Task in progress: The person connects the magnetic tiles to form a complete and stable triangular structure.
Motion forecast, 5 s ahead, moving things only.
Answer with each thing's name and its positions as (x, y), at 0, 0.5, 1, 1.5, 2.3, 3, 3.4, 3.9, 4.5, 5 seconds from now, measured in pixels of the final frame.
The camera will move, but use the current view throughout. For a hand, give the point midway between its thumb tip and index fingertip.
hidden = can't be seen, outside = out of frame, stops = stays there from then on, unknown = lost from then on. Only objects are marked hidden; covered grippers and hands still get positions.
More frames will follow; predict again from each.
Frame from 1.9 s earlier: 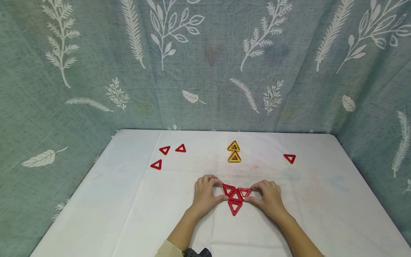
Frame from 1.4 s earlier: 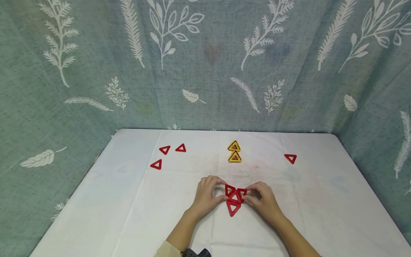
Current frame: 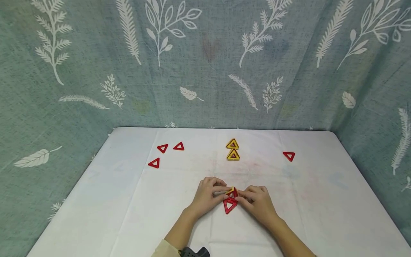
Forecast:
red and yellow four-tile magnetic assembly: (231, 198) (235, 199) (234, 200) (233, 199) (234, 198) (232, 196) (231, 193) (230, 193) stops

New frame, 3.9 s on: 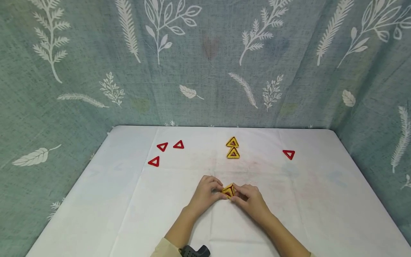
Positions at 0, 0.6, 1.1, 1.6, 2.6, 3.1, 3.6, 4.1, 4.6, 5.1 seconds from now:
red and yellow four-tile magnetic assembly: (230, 191) (229, 190) (228, 189) (231, 184) (234, 166) stops
left hand: (217, 194) (219, 189) (217, 191) (218, 186) (222, 168) (218, 169) (202, 170) (183, 169) (169, 170) (155, 174)
right hand: (224, 192) (225, 192) (227, 192) (229, 188) (232, 170) (232, 168) (244, 167) (262, 166) (278, 166) (285, 163)

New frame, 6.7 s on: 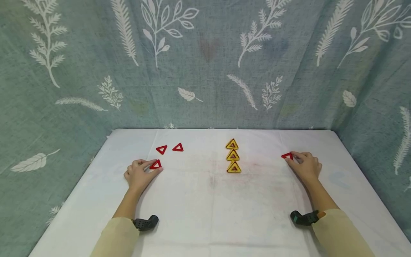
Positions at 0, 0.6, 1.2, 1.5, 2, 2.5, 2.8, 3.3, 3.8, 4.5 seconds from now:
red triangular magnetic tile: (156, 165) (158, 166) (166, 172) (169, 173) (176, 176) (184, 180) (189, 183) (199, 187) (209, 189) (224, 193)
red triangular magnetic tile: (288, 157) (285, 162) (280, 169) (278, 172) (274, 176) (270, 181) (267, 184) (262, 188) (255, 192) (245, 196)
left hand: (150, 163) (152, 165) (160, 171) (163, 173) (171, 176) (178, 180) (183, 182) (194, 187) (204, 190) (218, 193)
right hand: (282, 155) (278, 160) (273, 166) (270, 169) (267, 173) (263, 178) (259, 182) (254, 186) (247, 191) (236, 194)

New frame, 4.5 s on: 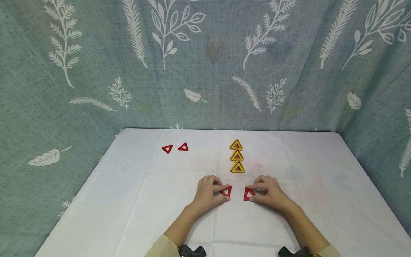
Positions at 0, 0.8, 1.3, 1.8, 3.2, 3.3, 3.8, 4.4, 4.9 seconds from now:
red triangular magnetic tile: (227, 191) (235, 193) (236, 193) (236, 193) (239, 191) stops
left hand: (222, 192) (230, 192) (231, 192) (231, 192) (197, 174) (194, 171) (181, 158) (177, 148) (178, 149)

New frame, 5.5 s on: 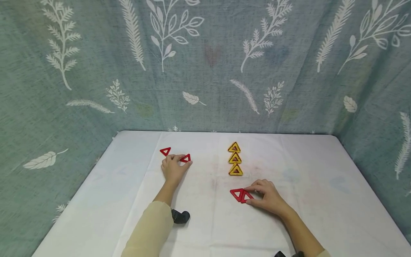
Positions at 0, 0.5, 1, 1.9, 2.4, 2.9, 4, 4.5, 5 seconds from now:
red triangular magnetic tile: (186, 158) (188, 163) (189, 167) (192, 171) (197, 179) (205, 187) (222, 196) (226, 198) (227, 199)
left hand: (181, 158) (182, 163) (183, 167) (187, 170) (193, 178) (202, 186) (218, 196) (223, 197) (224, 196)

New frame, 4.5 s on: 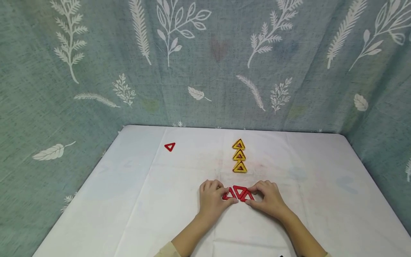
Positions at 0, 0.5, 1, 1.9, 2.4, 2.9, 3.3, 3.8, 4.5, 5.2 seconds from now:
red triangular magnetic tile: (229, 195) (231, 196) (233, 200) (232, 205) stops
red triangular magnetic tile: (170, 146) (170, 146) (170, 146) (170, 146) (170, 146) (170, 146) (170, 146) (170, 146) (174, 149) (178, 156)
left hand: (226, 194) (227, 193) (227, 196) (213, 185) (193, 174) (175, 164) (166, 155) (160, 148) (165, 150) (168, 154)

